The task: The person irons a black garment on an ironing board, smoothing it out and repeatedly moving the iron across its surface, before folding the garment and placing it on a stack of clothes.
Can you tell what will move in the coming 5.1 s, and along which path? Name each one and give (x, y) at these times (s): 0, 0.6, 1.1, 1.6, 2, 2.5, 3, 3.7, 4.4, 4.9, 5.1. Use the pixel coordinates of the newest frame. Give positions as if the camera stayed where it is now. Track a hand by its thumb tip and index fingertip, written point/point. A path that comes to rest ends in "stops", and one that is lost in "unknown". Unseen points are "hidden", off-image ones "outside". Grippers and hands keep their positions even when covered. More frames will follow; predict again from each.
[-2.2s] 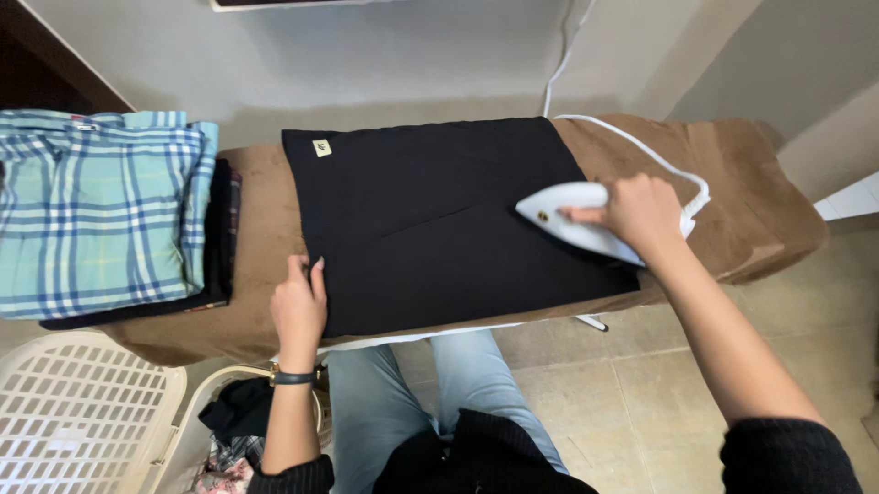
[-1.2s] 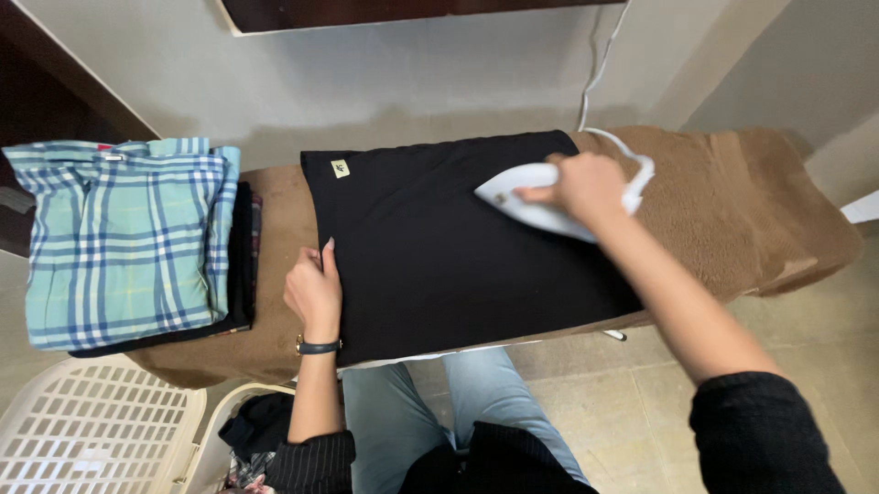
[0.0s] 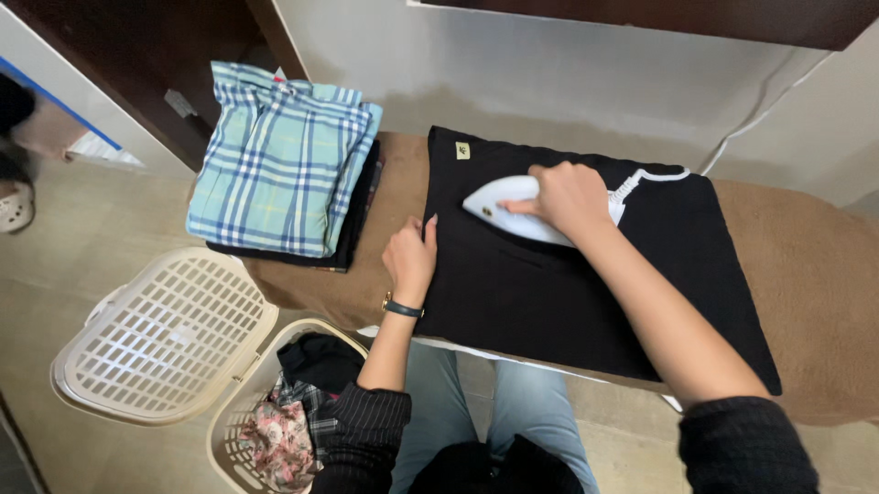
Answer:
white clothes iron: (533, 210) (619, 217) (800, 259) outside outside outside stops
black garment with a small label: (577, 258) (577, 258) (577, 258) (577, 258) (577, 258) (580, 266) (572, 264) (585, 237) (573, 256) (567, 253) (578, 269)
left hand: (433, 221)/(422, 235) (435, 223)/(423, 235) (434, 224)/(420, 233) (431, 219)/(422, 232) (425, 221)/(417, 238) (437, 233)/(419, 249) (451, 232)/(436, 233) (434, 175)/(431, 167) (420, 186)/(412, 184) (450, 182)/(432, 174) (453, 259)/(451, 225)
right hand: (500, 220)/(531, 192) (583, 218)/(615, 188) (780, 230)/(832, 231) outside outside (791, 284)/(793, 282) (715, 259)/(742, 263) (800, 226)/(817, 207) (732, 220)/(759, 217) (722, 223)/(759, 213) (724, 323)/(734, 280)

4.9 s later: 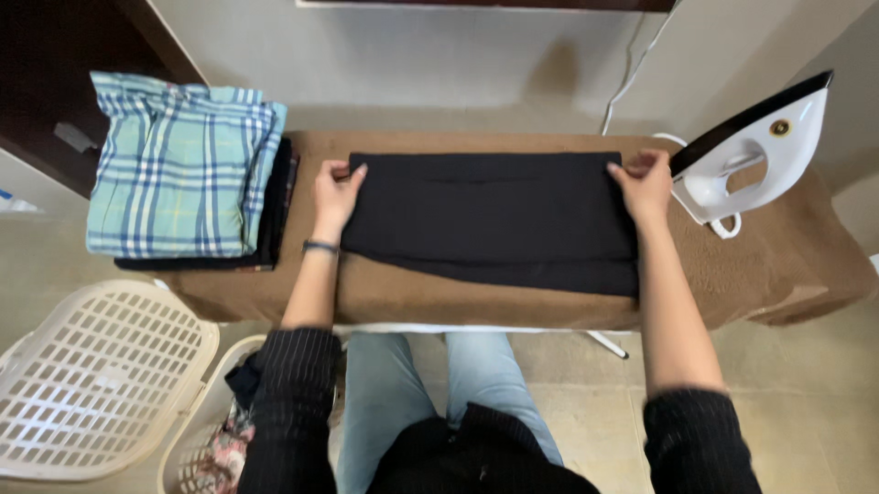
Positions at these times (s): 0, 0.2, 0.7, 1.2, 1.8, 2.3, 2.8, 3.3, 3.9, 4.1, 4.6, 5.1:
white clothes iron: (750, 154) (750, 154) (750, 154) (750, 154) (750, 154) (750, 154) (762, 158) (573, 161) (422, 221) (423, 219) (558, 227) (636, 235)
black garment with a small label: (489, 218) (493, 225) (501, 219) (498, 229) (500, 230) (527, 210) (519, 217) stops
left hand: (367, 167)/(349, 163) (375, 233)/(367, 201) (362, 246)/(375, 227) (354, 249)/(354, 217) (378, 226)/(372, 163) (396, 237)/(391, 170) (385, 184)/(342, 179) (405, 211)/(372, 174) (413, 271)/(391, 197) unknown
right hand: (612, 169)/(639, 155) (620, 248)/(622, 211) (679, 237)/(653, 213) (669, 279)/(652, 261) (615, 233)/(626, 236) (666, 194)/(671, 188) (781, 185)/(792, 187) (591, 154)/(636, 121) (447, 240)/(474, 208) (446, 231)/(477, 203) (559, 247)/(579, 206) (635, 256)/(661, 217)

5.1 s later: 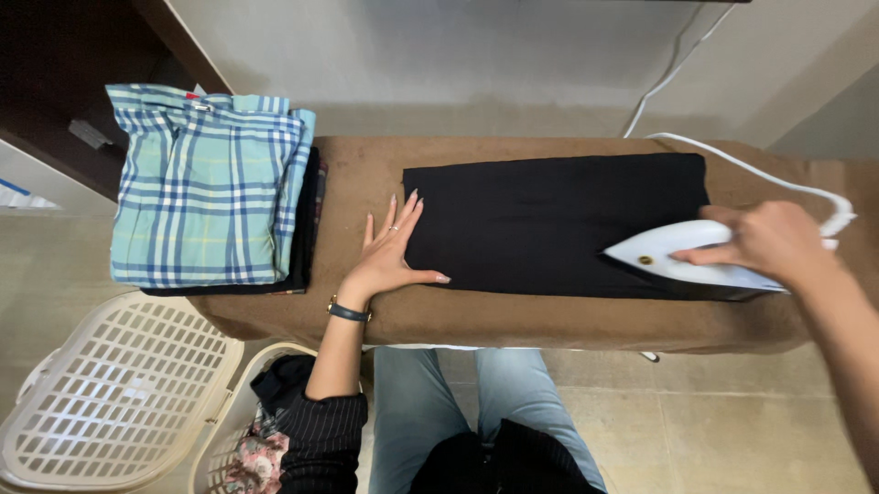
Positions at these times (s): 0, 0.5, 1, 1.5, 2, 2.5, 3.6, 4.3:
white clothes iron: (694, 255) (570, 253) (744, 257) (551, 202) (522, 196) (651, 190) (727, 204) (727, 217)
left hand: (446, 280)/(423, 199) (444, 285)/(422, 204) (444, 282)/(421, 201) (431, 208)/(428, 175) stops
right hand: (680, 267)/(709, 225) (541, 264)/(562, 225) (714, 259)/(750, 221) (535, 201)/(559, 162) (491, 198)/(525, 175) (620, 182)/(663, 166) (714, 161)/(760, 171) (712, 173)/(757, 182)

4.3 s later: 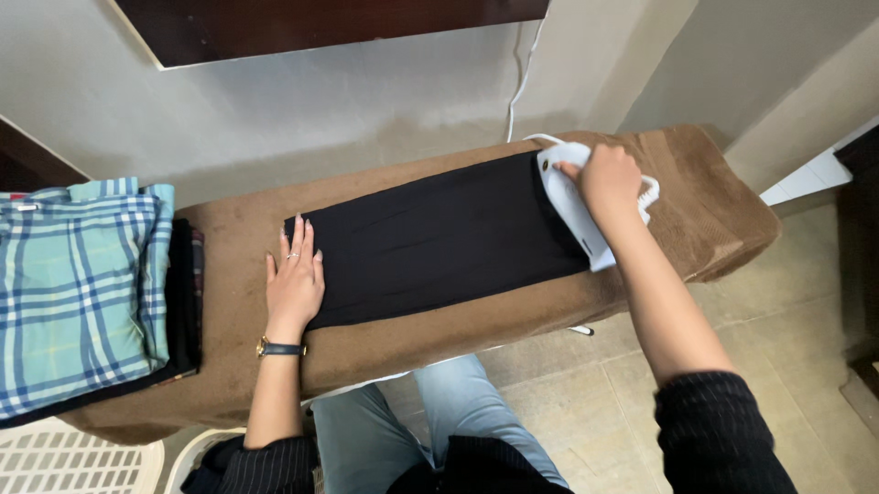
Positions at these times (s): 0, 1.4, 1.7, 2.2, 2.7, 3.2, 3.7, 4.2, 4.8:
white clothes iron: (582, 200) (656, 157) (653, 156) (658, 164) (658, 164) (658, 164) (658, 164) (658, 164) (644, 142)
black garment with a small label: (437, 240) (444, 238) (442, 240) (444, 241) (400, 256) (463, 243) stops
left hand: (318, 257)/(310, 225) (310, 259)/(297, 272) (321, 268)/(310, 271) (302, 284)/(290, 264) (251, 303)/(239, 284) (443, 200)/(428, 170) (446, 249)/(442, 224) (460, 265)/(425, 222) (436, 329)/(438, 309)
right hand: (561, 166)/(598, 166) (682, 167)/(682, 169) (659, 176)/(670, 176) (429, 204)/(416, 180) (345, 343)/(375, 265) (436, 319)/(463, 252) (517, 258)/(511, 247) (527, 274)/(541, 244) (674, 147)/(677, 142)

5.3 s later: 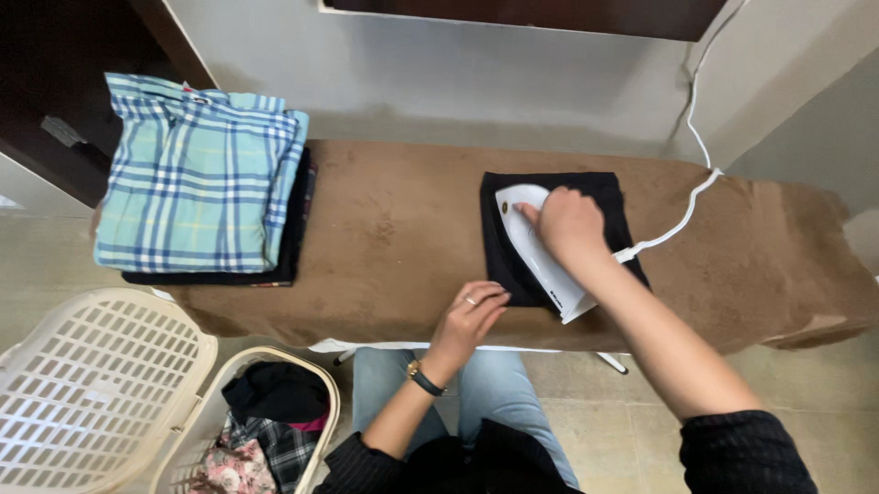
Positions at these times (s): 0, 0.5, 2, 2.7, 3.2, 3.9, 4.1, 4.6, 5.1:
white clothes iron: (547, 247) (539, 245) (632, 265) (596, 205) (578, 196) (631, 198) (681, 221) (814, 180) (756, 182)
left hand: (506, 308)/(509, 296) (506, 302)/(507, 303) (508, 305)/(507, 309) (602, 335)/(619, 295) (593, 335)/(612, 298) (598, 344)/(613, 303) (605, 343)/(618, 303) (620, 308)/(646, 269) (624, 286)/(633, 264)
right hand: (527, 199)/(568, 207) (513, 203)/(553, 207) (598, 257)/(629, 237) (578, 210)/(608, 185) (551, 200)/(586, 176) (604, 183)/(634, 165) (658, 199)/(688, 188) (836, 179)/(832, 201) (764, 206)/(765, 209)

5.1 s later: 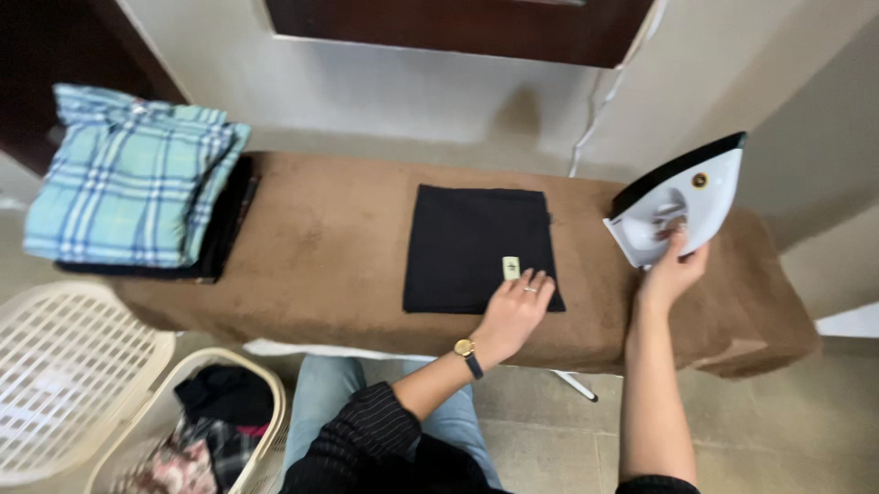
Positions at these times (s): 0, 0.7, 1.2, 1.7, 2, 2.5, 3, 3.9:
black garment with a small label: (482, 248) (485, 252) (475, 249) (365, 271) (354, 274) (209, 158) (145, 183) (129, 182)
left hand: (542, 300)/(550, 278) (427, 203)/(405, 203) (425, 212)/(424, 198) (287, 273)/(278, 266) (263, 278)/(232, 286) (54, 200)/(36, 193) (36, 219)/(34, 226) (58, 218)/(50, 193)
right hand: (683, 227)/(685, 230) (588, 266)/(605, 281) (513, 271)/(534, 271) (402, 237)/(411, 229) (378, 240)/(383, 232) (250, 103)/(240, 90) (175, 129)/(181, 112) (100, 149)/(87, 129)

